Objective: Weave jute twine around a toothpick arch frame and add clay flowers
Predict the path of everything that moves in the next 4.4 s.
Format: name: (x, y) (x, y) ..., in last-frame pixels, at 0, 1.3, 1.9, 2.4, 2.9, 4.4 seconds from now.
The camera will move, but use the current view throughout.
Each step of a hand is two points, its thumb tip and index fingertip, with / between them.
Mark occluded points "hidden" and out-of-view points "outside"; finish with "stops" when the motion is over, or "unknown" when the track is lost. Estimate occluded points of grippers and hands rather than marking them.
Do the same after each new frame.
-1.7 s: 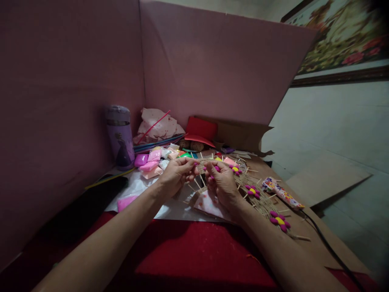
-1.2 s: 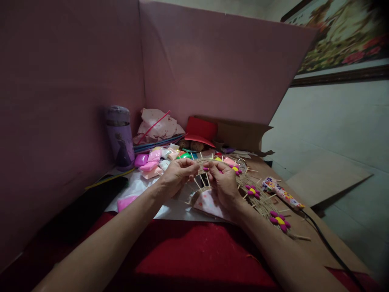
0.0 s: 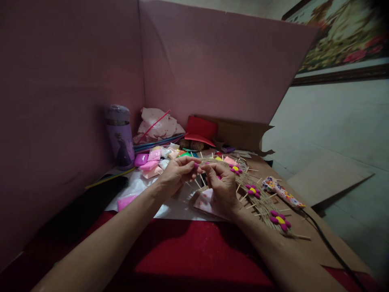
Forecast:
left hand: (200, 163)/(200, 163) (201, 167)/(199, 163) (201, 164)/(197, 162) (196, 160)/(196, 155) (196, 157)/(194, 162) (196, 156)/(195, 168)
right hand: (205, 166)/(201, 170) (204, 168)/(201, 174) (202, 170)/(199, 175) (201, 171)/(200, 177) (200, 173)/(198, 178) (194, 181)/(191, 183)

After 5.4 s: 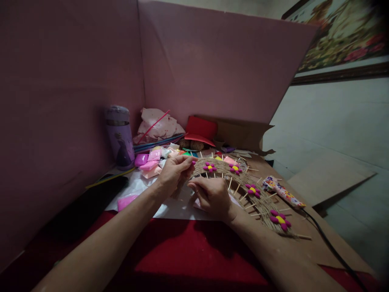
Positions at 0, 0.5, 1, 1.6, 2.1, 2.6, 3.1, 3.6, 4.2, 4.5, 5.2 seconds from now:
small piece of magenta clay: (194, 162) (195, 163) (195, 163) (197, 166) (196, 165) (197, 166) (197, 168) (200, 170) (202, 174) (202, 174) (198, 167)
left hand: (197, 159)/(198, 160) (197, 160)/(194, 162) (197, 161)/(194, 163) (199, 166)/(198, 164) (199, 164)/(197, 164) (199, 164)/(197, 166) (199, 166)/(197, 166) (203, 170)/(200, 169) (204, 174)/(202, 172) (204, 174)/(202, 172) (201, 165)/(199, 168)
right hand: (191, 186)/(189, 187) (191, 186)/(188, 187) (191, 186)/(189, 188) (188, 189)/(190, 194) (187, 190)/(190, 194) (187, 190)/(190, 195) (187, 190)/(190, 195) (187, 192)/(188, 195) (185, 194)/(184, 195) stops

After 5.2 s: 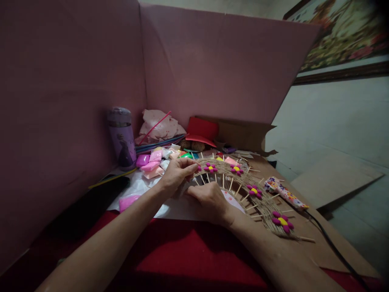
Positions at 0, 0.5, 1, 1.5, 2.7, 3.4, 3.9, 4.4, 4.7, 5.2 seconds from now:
jute and toothpick arch with clay flowers: (232, 170) (232, 170) (232, 170) (232, 170) (232, 170) (232, 170) (232, 170) (232, 170) (232, 170) (227, 160)
left hand: (201, 165)/(199, 168) (200, 166)/(197, 165) (199, 163)/(197, 168) (200, 163)/(196, 171) (200, 163)/(195, 170) (202, 164)/(199, 171) (202, 164)/(199, 168) (183, 148)/(180, 154) (177, 145)/(174, 150) (173, 142)/(171, 148)
right hand: (186, 194)/(186, 198) (197, 173)/(201, 170) (201, 171)/(199, 171) (202, 171)/(200, 171) (201, 171)/(201, 170) (202, 171)/(201, 171) (202, 172)/(201, 167) (194, 180)/(197, 184) (196, 185)/(198, 183) (198, 174)/(196, 174)

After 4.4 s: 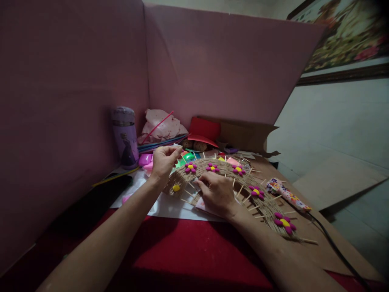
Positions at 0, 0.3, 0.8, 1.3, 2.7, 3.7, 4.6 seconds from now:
jute and toothpick arch with clay flowers: (235, 170) (234, 170) (229, 160) (228, 159) (230, 159) stops
left hand: (186, 148)/(183, 154) (180, 145)/(177, 149) (176, 142)/(174, 147) (184, 150)/(180, 152) (176, 175)/(174, 174) (173, 181)/(172, 184) (171, 183)/(171, 183)
right hand: (196, 180)/(199, 183) (198, 184)/(200, 183) (200, 174)/(198, 173) stops

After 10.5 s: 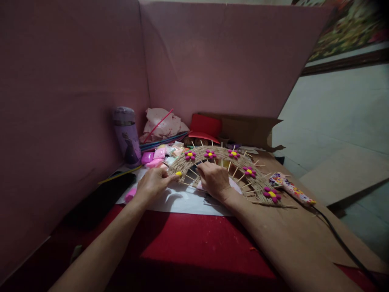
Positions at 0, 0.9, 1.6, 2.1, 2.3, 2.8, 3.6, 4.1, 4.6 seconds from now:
left hand: (179, 176)/(169, 183) (180, 175)/(172, 178) (178, 178)/(172, 178) (173, 181)/(171, 180) (171, 177)/(169, 179) (176, 176)/(168, 180) (177, 172)/(169, 178) (178, 174)/(170, 178) (179, 174)/(170, 179)

